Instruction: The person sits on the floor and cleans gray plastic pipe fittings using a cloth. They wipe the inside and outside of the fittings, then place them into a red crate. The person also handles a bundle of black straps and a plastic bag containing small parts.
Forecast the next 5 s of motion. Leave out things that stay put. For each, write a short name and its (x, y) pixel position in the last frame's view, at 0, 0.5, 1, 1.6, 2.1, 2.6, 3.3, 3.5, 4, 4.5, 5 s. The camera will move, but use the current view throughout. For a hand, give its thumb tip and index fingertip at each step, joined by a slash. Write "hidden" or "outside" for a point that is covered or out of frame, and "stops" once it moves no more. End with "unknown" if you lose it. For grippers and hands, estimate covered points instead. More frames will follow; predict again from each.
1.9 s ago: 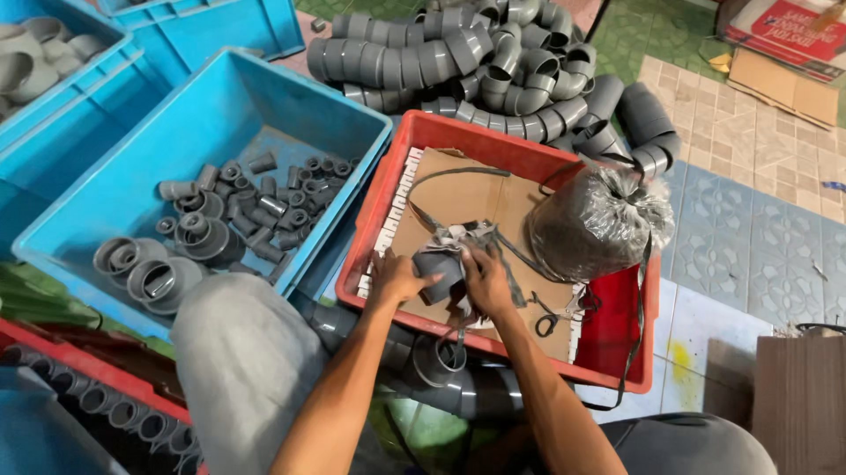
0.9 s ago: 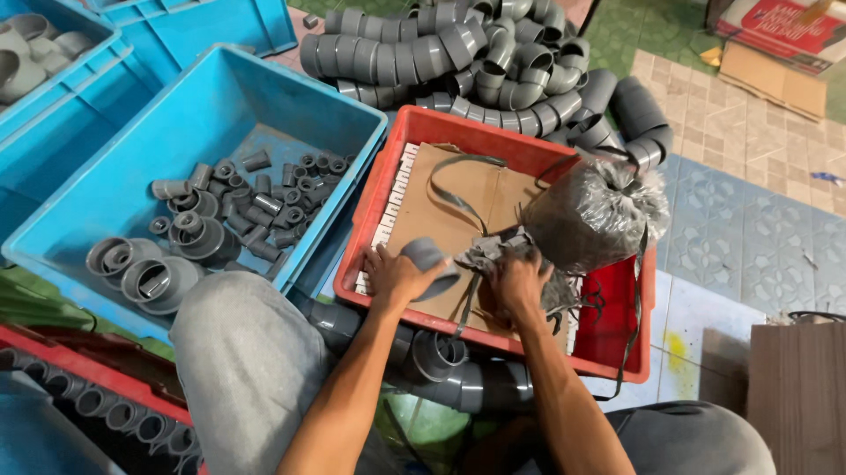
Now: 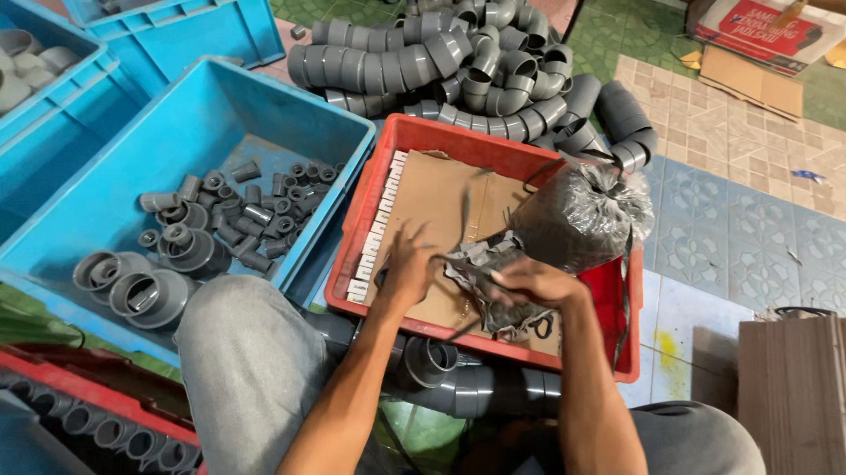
gray pipe reducer fitting: (423, 277) (425, 286) (425, 286) (425, 286) (425, 286) (451, 277) (458, 283) (456, 286) (455, 285) (449, 290) (449, 290)
long dark plastic strap: (473, 267) (465, 254) (431, 264) (344, 275) (380, 285) (511, 354) (516, 351) (519, 353) (507, 355) (492, 361) (489, 361)
left hand: (440, 263)/(442, 257) (445, 261)/(435, 254) (446, 272)/(433, 270) (389, 271)/(384, 273) (408, 279)/(402, 280) (431, 288)/(443, 264) (434, 303)/(463, 258) (441, 319)/(447, 261) (443, 324)/(439, 264) (414, 296)/(426, 262) (396, 290)/(408, 261)
right hand: (490, 276)/(497, 302) (518, 247)/(515, 251) (476, 251)/(475, 248) (434, 262)/(428, 259) (455, 278)/(448, 282) (516, 315)/(508, 313) (504, 308)/(507, 303) (478, 307)/(485, 298) (504, 321)/(501, 321) (504, 327)/(499, 316) (497, 327)/(497, 320)

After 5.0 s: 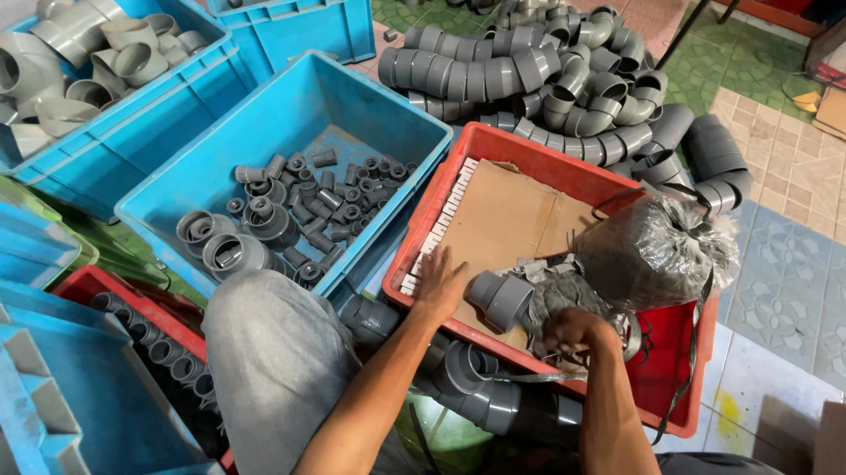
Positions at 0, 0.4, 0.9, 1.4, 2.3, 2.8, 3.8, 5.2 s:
gray pipe reducer fitting: (501, 298) (501, 298) (501, 298) (501, 298) (501, 298) (501, 298) (501, 298) (483, 314)
long dark plastic strap: (545, 376) (544, 374) (544, 373) (546, 373) (475, 253) (568, 238) (702, 366) (783, 300)
string of nested gray pipe fittings: (476, 388) (476, 388) (476, 388) (476, 388) (476, 388) (476, 388) (476, 388) (517, 392)
left hand: (451, 291)/(466, 265) (457, 287)/(472, 268) (458, 298)/(466, 268) (459, 296)/(473, 259) (468, 240)/(464, 236) (532, 277)/(531, 293) (637, 374)/(622, 386) (702, 233)/(673, 268)
right hand: (545, 348)/(545, 341) (532, 350)/(532, 331) (543, 345)/(542, 324) (531, 315)/(522, 308) (532, 265)/(528, 238) (588, 224)/(584, 243) (663, 294)/(642, 318) (800, 336)/(817, 338)

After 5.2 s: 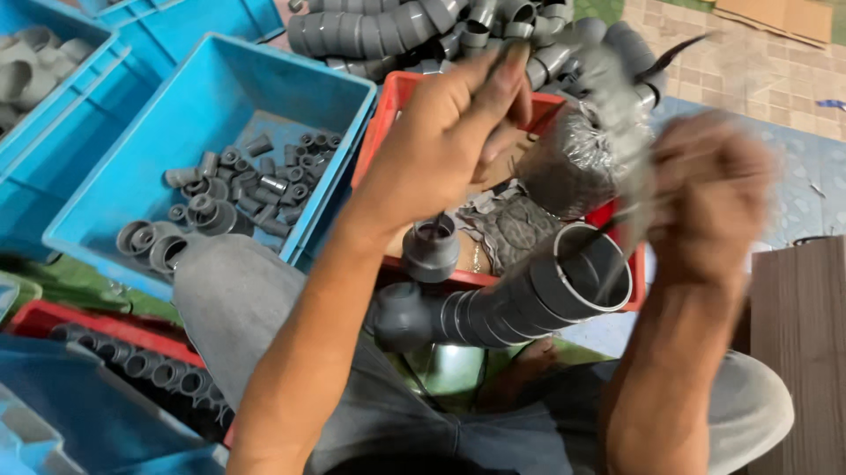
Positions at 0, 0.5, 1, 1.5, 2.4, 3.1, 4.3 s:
gray pipe reducer fitting: (431, 248) (425, 265) (431, 272) (414, 268) (413, 311) (403, 302) hidden
long dark plastic strap: (621, 132) (519, 164) (577, 125) (473, 123) (523, 207) (425, 181) (502, 204)
string of nested gray pipe fittings: (482, 314) (495, 319) (478, 310) (480, 303) (518, 333) (508, 327) (509, 318)
left hand: (516, 73)/(523, 123) (432, 88)/(427, 140) (524, 150)/(532, 158) (408, 109)/(407, 162) (491, 232)/(500, 244) (419, 161)/(437, 191) (476, 198)/(488, 199)
right hand: (662, 172)/(667, 165) outside/(620, 22) outside/(646, 47) (570, 183)/(555, 194) (549, 165)/(544, 180) (453, 252)/(443, 247) (517, 186)/(512, 204)

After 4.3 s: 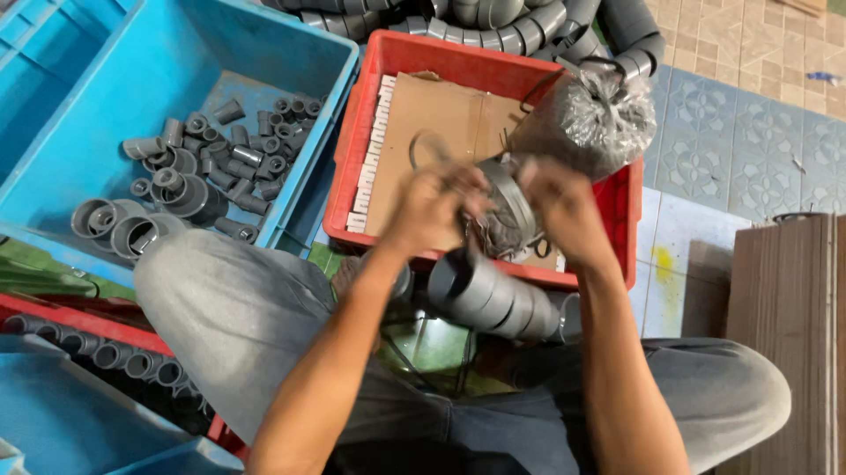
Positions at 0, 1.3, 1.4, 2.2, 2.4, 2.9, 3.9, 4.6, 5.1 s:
gray pipe reducer fitting: hidden (359, 268) (361, 272) (394, 282) (398, 288) (398, 287) (398, 284) (398, 292) (393, 289)
long dark plastic strap: (502, 191) (463, 138) (507, 224) (434, 163) (432, 156) (427, 136) (421, 209) (431, 225) (443, 216)
string of nested gray pipe fittings: (500, 301) (486, 297) (487, 299) (480, 293) (483, 300) (487, 295) (482, 300) (470, 309) (470, 304)
left hand: (474, 184)/(487, 185) (468, 221)/(480, 235) (461, 213)/(474, 224) (436, 211)/(435, 226) (435, 217)/(439, 229) (460, 238)/(469, 242) (421, 224)/(419, 231) (417, 251)/(415, 266) (420, 242)/(414, 264)
right hand: (520, 172)/(514, 192) (472, 138)/(460, 160) (478, 205)/(474, 206) (423, 188)/(441, 219) (418, 180)/(424, 210) (411, 153)/(417, 187) (439, 227)/(434, 228) (420, 234)/(423, 257) (427, 241)/(449, 227)

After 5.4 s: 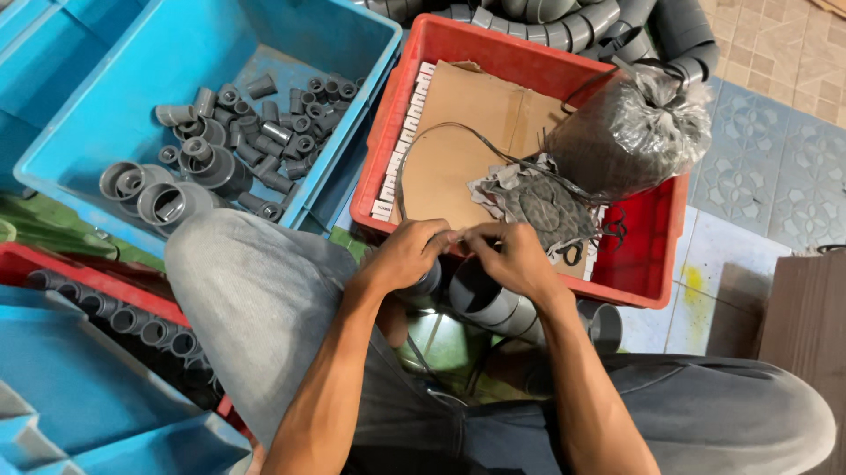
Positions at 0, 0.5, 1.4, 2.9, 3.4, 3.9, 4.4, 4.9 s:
gray pipe reducer fitting: (420, 278) hidden hidden (393, 270) stops
long dark plastic strap: (456, 237) (464, 253) (485, 225) (498, 208) (494, 221) (466, 214) (434, 212) (440, 236)
string of nested gray pipe fittings: (502, 307) (518, 316) (461, 286) (463, 285) (468, 288) (465, 297) stops
left hand: (456, 230)/(450, 251) (473, 243)/(462, 264) (455, 208)/(447, 239) (455, 227)/(447, 240) (470, 241)/(472, 247) (452, 226)/(443, 250) (427, 218)/(407, 225) (449, 178)/(415, 174)
right hand: (469, 238)/(463, 246) (469, 268)/(471, 267) (475, 219)/(463, 226) (496, 210)/(494, 235) (503, 190)/(495, 218) (447, 269)/(436, 250) (441, 229)/(436, 221) (437, 235)/(442, 252)

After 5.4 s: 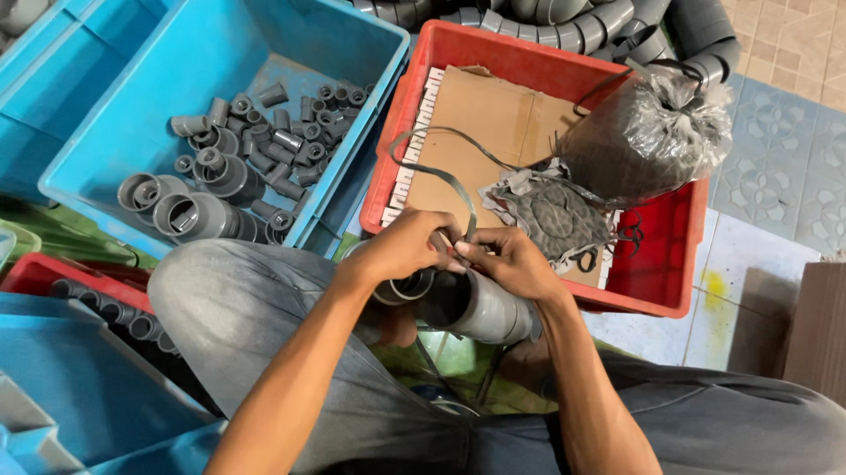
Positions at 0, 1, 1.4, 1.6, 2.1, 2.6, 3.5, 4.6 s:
gray pipe reducer fitting: (406, 282) (407, 281) (406, 277) (403, 279) (391, 275) (397, 275) (399, 284) (390, 270)
long dark plastic strap: (468, 224) (487, 223) (486, 226) (464, 235) (424, 260) (441, 245) (451, 245) (430, 252)
string of nested gray pipe fittings: (478, 309) (480, 306) (480, 303) (477, 305) (450, 304) (462, 311) (464, 312) (452, 314)
left hand: (457, 274)/(456, 250) (455, 261)/(446, 255) (453, 234)/(436, 255) (454, 224)/(438, 234) (401, 219)/(395, 220) (445, 217)/(433, 229) (454, 249)/(443, 255) (422, 218)/(413, 219)
right hand: (459, 246)/(465, 262) (470, 245)/(467, 259) (469, 234)/(471, 258) (462, 254)/(467, 271) (448, 307)/(460, 320) (447, 241)/(449, 234) (461, 237)/(454, 238) (436, 313)/(434, 316)

